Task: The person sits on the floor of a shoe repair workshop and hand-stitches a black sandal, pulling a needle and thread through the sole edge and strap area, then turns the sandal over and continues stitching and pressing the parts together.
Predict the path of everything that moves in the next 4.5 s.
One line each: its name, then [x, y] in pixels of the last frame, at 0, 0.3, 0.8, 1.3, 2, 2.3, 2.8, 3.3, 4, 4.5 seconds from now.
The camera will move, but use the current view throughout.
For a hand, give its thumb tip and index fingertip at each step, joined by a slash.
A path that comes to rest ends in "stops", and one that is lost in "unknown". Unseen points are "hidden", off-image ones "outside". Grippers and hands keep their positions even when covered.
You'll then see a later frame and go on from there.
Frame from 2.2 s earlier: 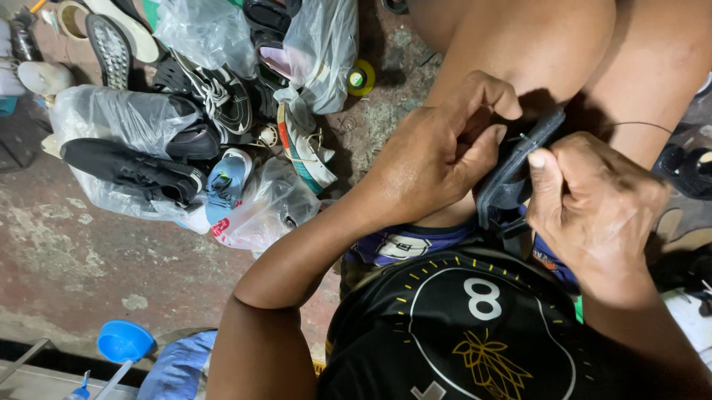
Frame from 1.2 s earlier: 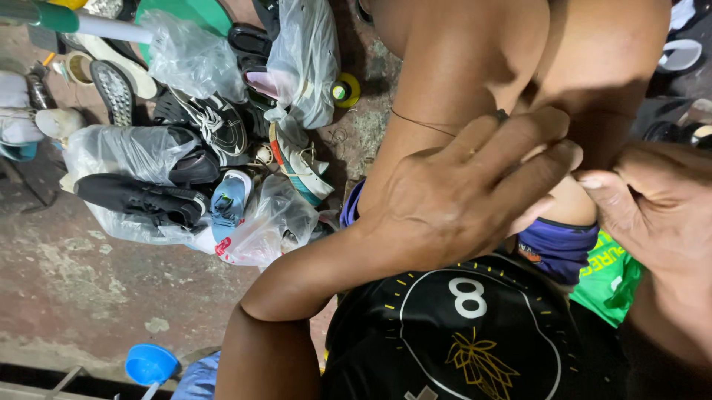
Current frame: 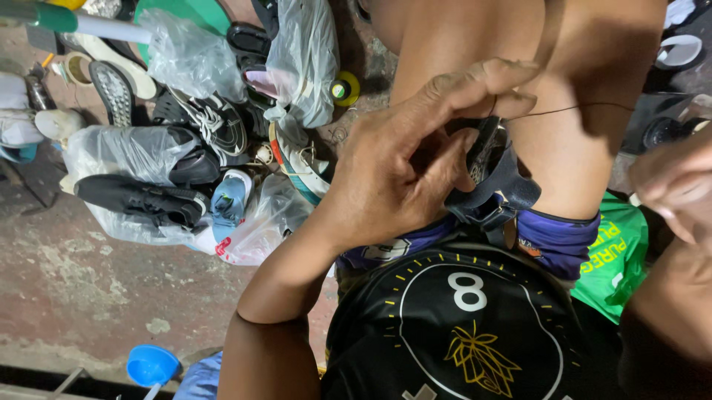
black sandal: [493, 178] [493, 177] [500, 175] [514, 180] [527, 164] [527, 164] [527, 164] [527, 164] [477, 159] [486, 162]
wooden-handled stitching awl: [636, 198] [543, 157] [633, 144] [529, 143] [583, 156] [594, 154] [613, 149] [636, 144] [525, 149] [533, 151]
black stitching thread: [556, 110] [601, 109] [549, 114] [664, 109] [605, 149] [579, 192] [585, 174] [603, 110] [413, 93] [606, 76]
left hand: [453, 140]/[497, 73] [460, 138]/[489, 66] [458, 140]/[482, 88] [452, 159]/[495, 90] [534, 190]/[581, 64] [552, 200]/[600, 34] [560, 193]/[555, 20] [455, 145]/[460, 94] [370, 91]/[330, 112] [471, 134]/[470, 100]
right hand: [619, 169]/[606, 162] [536, 161]/[530, 99] [575, 148]/[571, 148] [504, 154]/[509, 138] [564, 179]/[546, 173] [538, 148]/[530, 136] [689, 123]/[688, 74] [657, 155]/[642, 97] [457, 153]/[492, 115] [476, 180]/[528, 86]

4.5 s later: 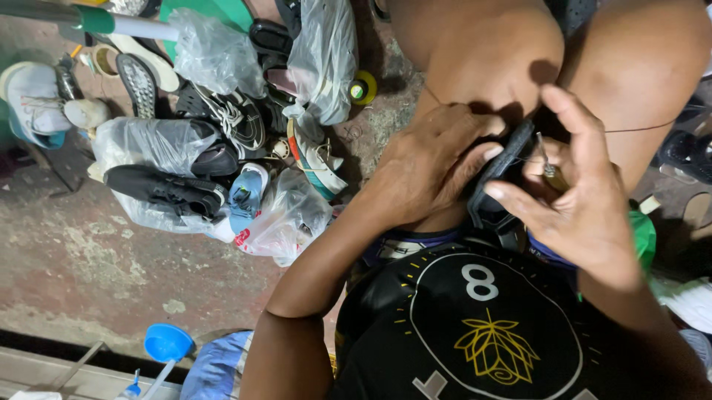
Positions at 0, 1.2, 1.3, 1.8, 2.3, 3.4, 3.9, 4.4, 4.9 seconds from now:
black sandal: [504, 178] [503, 184] [503, 184] [503, 184] [503, 184] [565, 136] [567, 135] [520, 125] [508, 130]
wooden-handled stitching awl: [548, 168] [576, 178] [587, 175] [617, 139] [599, 93] hidden [609, 120] [514, 126] [502, 132]
black stitching thread: [623, 130] [498, 157] [504, 157] [483, 141] [452, 125] [403, 81] stops
left hand: [492, 152]/[493, 120] [459, 136]/[466, 151] [481, 145]/[473, 135] [500, 157]/[450, 141] [485, 155]/[428, 142] [499, 120]/[501, 58] [517, 130]/[518, 55] [487, 145]/[484, 74] [478, 150]/[469, 84]
right hand: [492, 191]/[549, 107] [535, 171]/[549, 168] [547, 177]/[552, 166] [627, 133]/[602, 152] [592, 100]/[582, 120] outside [634, 157]/[627, 126] [528, 134]/[517, 99] [518, 143]/[502, 111]

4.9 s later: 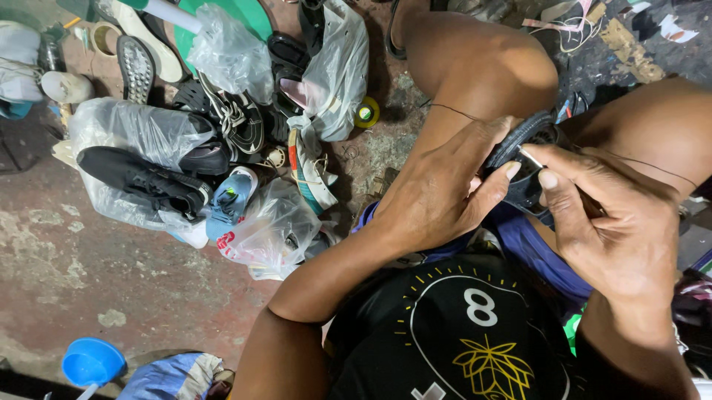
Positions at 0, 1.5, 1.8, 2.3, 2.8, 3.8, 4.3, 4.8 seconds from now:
black sandal: [528, 164] [510, 180] [509, 179] [502, 177] [500, 177] [519, 179] [505, 179] [505, 182]
wooden-handled stitching awl: [536, 162] [519, 166] [514, 163] hidden hidden [540, 184] [519, 167] [527, 174]
black stitching thread: [454, 110] hidden hidden hidden hidden [487, 182] [493, 157] [497, 163]
left hand: [511, 176]/[508, 120] [500, 192]/[498, 152] [504, 189]/[496, 149] [499, 176]/[492, 143] [499, 186]/[500, 152] [474, 189]/[455, 186] [459, 153]/[465, 146] [475, 172]/[475, 150]
right hand: [548, 174]/[540, 145] [530, 168]/[530, 164] [524, 158]/[526, 159] [509, 150]/[521, 157] [508, 153]/[520, 165] [543, 169]/[537, 167] [521, 165]/[525, 164] [517, 170]/[522, 165]

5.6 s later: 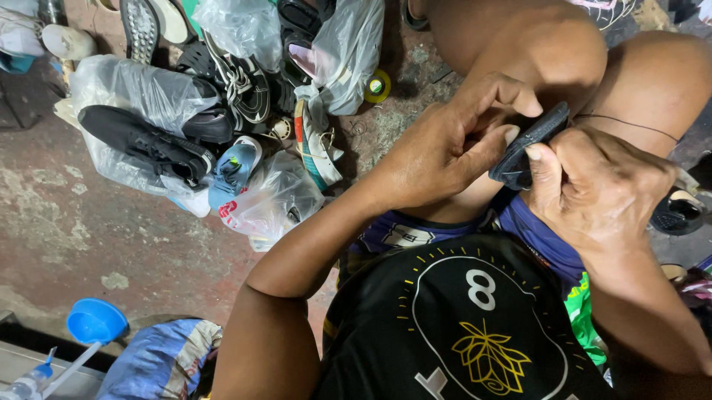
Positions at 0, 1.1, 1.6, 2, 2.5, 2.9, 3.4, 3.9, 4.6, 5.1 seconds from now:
black sandal: [528, 150] [543, 153] [533, 149] [559, 157] [584, 170] [584, 170] [578, 173] [579, 168] [576, 173] [572, 179]
wooden-handled stitching awl: hidden [554, 147] [569, 187] [637, 167] [648, 166] [607, 160] [633, 136] [656, 136] [642, 139] [675, 131]
black stitching thread: [623, 120] [624, 122] [618, 119] [600, 152] [606, 143] [541, 139] [595, 159] [594, 163] [603, 157] [614, 152]
left hand: [512, 131]/[525, 109] [526, 146]/[541, 107] [508, 134]/[524, 101] [523, 154]/[544, 105] [555, 159]/[565, 123] [493, 122]/[494, 107] [564, 174]/[590, 146] [564, 164]/[568, 134] [551, 158]/[575, 138] [565, 152]/[583, 128]
right hand: [529, 145]/[564, 168] [573, 164]/[568, 137] [557, 161]/[531, 184] [652, 179]/[623, 185] [666, 183]/[632, 181] [565, 156]/[573, 148] [624, 157]/[598, 161] [640, 159]/[609, 139] [643, 147]/[615, 174] [677, 137]/[641, 188]

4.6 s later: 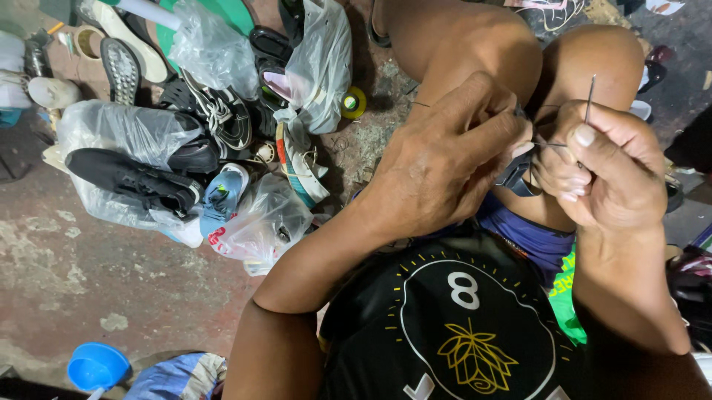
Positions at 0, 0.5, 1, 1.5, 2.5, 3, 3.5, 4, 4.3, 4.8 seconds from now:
black sandal: [517, 161] [517, 168] [517, 164] [508, 163] [502, 158] stops
wooden-handled stitching awl: [586, 124] [613, 114] [629, 99] [633, 93] [578, 115] [565, 133] [577, 156] [579, 146] [562, 151] [535, 159]
black stitching thread: [551, 144] [559, 139] [568, 133] [562, 132] [537, 125] [518, 120] [533, 157] [525, 196] [515, 192] [515, 189]
left hand: [501, 151]/[516, 129] [512, 144]/[522, 120] [535, 154]/[536, 121] [525, 148]/[523, 124] [510, 125]/[509, 113] [504, 124]/[499, 106] [470, 139]/[476, 73] [515, 199]/[520, 84] [515, 200]/[502, 75] [529, 187]/[506, 69]
right hand: [588, 132]/[569, 160] [616, 119]/[595, 171] [634, 102]/[602, 172] [637, 98]/[600, 167] [556, 120]/[549, 130] [518, 134]/[533, 116] [550, 169]/[550, 161] [550, 135]/[555, 139] [583, 150]/[582, 139] [545, 183]/[541, 154]

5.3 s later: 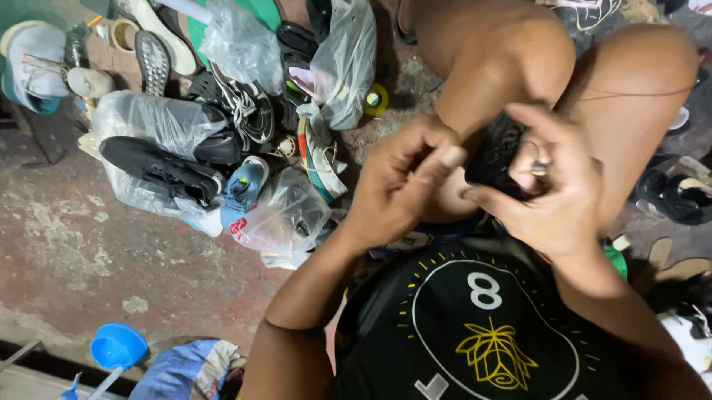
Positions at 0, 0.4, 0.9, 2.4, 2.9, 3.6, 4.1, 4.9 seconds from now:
wooden-handled stitching awl: [540, 167] [526, 154] [524, 159] [535, 146] [607, 128] [658, 131] [626, 126] [573, 119]
black stitching thread: [606, 94] [631, 113] [442, 143] [454, 123] [476, 130] [548, 118] [565, 138] [466, 143]
left hand: [459, 153]/[456, 163] [468, 156]/[456, 134] [388, 117]/[362, 127] [424, 115]/[425, 122] [461, 149]/[457, 119] [459, 149]/[457, 124] [464, 149]/[460, 126] [460, 140]/[399, 150]
right hand: [473, 185]/[524, 115] [478, 162]/[505, 113] [470, 165]/[506, 117] [498, 141]/[517, 127] [568, 130]/[581, 106] [567, 135]/[565, 127] [605, 132]/[601, 129] [566, 135]/[554, 141]

